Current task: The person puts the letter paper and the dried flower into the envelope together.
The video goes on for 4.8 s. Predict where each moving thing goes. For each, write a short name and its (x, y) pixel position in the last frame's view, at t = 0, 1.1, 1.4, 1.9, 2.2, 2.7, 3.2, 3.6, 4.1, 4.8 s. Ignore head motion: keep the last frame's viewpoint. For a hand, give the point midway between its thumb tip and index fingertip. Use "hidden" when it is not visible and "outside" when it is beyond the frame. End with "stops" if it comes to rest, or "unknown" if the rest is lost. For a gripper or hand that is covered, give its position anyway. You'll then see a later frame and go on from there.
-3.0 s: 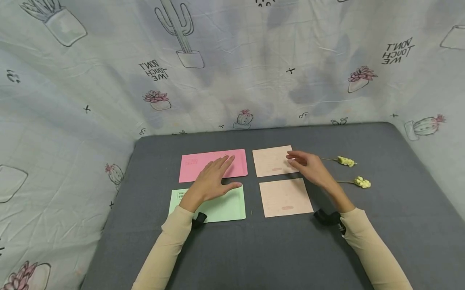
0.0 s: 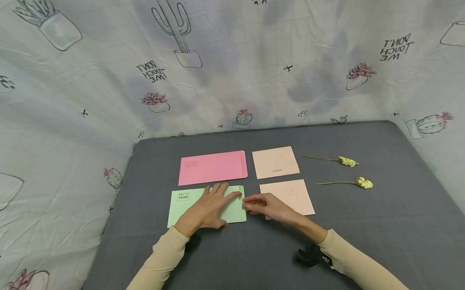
peach letter paper: (287, 199) (287, 199) (288, 199) (286, 197) (286, 202) (269, 201) (265, 199) (264, 201) (260, 202) (253, 202)
right hand: (243, 206) (296, 189) (299, 183) (304, 178) (301, 180) (285, 183) (281, 182) (281, 186) (277, 184) (276, 187)

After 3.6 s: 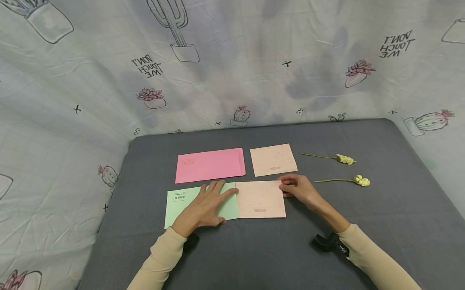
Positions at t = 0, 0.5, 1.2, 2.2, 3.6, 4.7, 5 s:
peach letter paper: (260, 199) (256, 200) (249, 200) (245, 198) (240, 201) stops
right hand: (277, 185) (274, 183) (273, 186) (256, 189) (245, 193) (239, 194) (237, 194)

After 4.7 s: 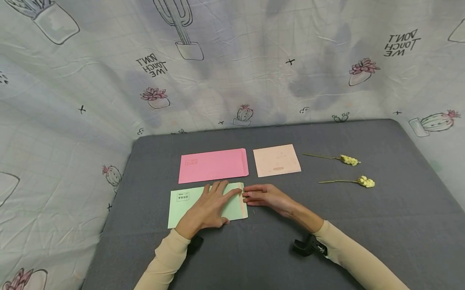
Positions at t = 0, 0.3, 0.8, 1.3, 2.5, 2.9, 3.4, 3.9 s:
yellow dried flower with rounded head: (354, 181) (354, 181) (354, 181) (354, 181) (347, 183) (333, 180) (311, 182) (299, 181)
right hand: (244, 193) (242, 193) (245, 193) (330, 178) (361, 183) (349, 181) (326, 181) (312, 180)

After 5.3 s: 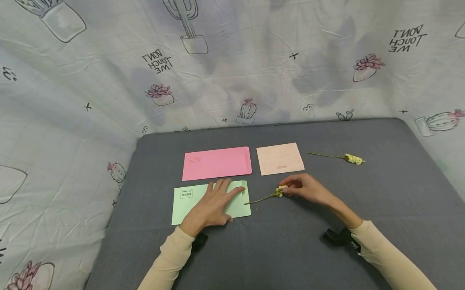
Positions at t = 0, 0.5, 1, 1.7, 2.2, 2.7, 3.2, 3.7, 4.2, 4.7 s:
yellow dried flower with rounded head: (269, 197) (257, 181) (253, 180) (245, 183) (241, 183) (239, 183) (237, 184) hidden hidden hidden
left hand: (236, 205) (230, 190) stops
right hand: (281, 189) (269, 178) (264, 174) (253, 178) (246, 178) (242, 180) (236, 180) (234, 177) (244, 173) (250, 152)

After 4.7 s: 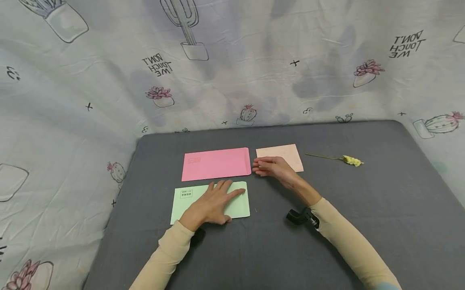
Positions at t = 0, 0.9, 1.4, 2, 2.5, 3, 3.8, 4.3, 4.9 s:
peach letter paper: (280, 160) (280, 160) (280, 160) (280, 160) (280, 160) (280, 158) (266, 160) stops
left hand: (236, 206) (239, 166) stops
right hand: (255, 162) (244, 161) (256, 155) (289, 150) (290, 150) (297, 145) (284, 151) (283, 152) (279, 149)

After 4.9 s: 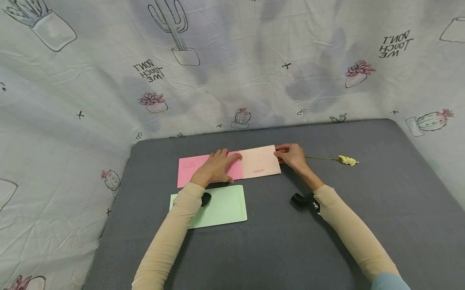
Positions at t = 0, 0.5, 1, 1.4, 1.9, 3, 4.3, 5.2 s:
peach letter paper: (258, 162) (251, 162) (249, 164) (247, 164) (244, 165) hidden hidden hidden
yellow dried flower with elongated head: (335, 159) (335, 159) (335, 159) (335, 159) (335, 159) (335, 159) (329, 151) (294, 159)
right hand: (273, 151) (266, 154) (261, 156) (254, 158) (249, 158) (254, 156) (339, 156) (308, 156)

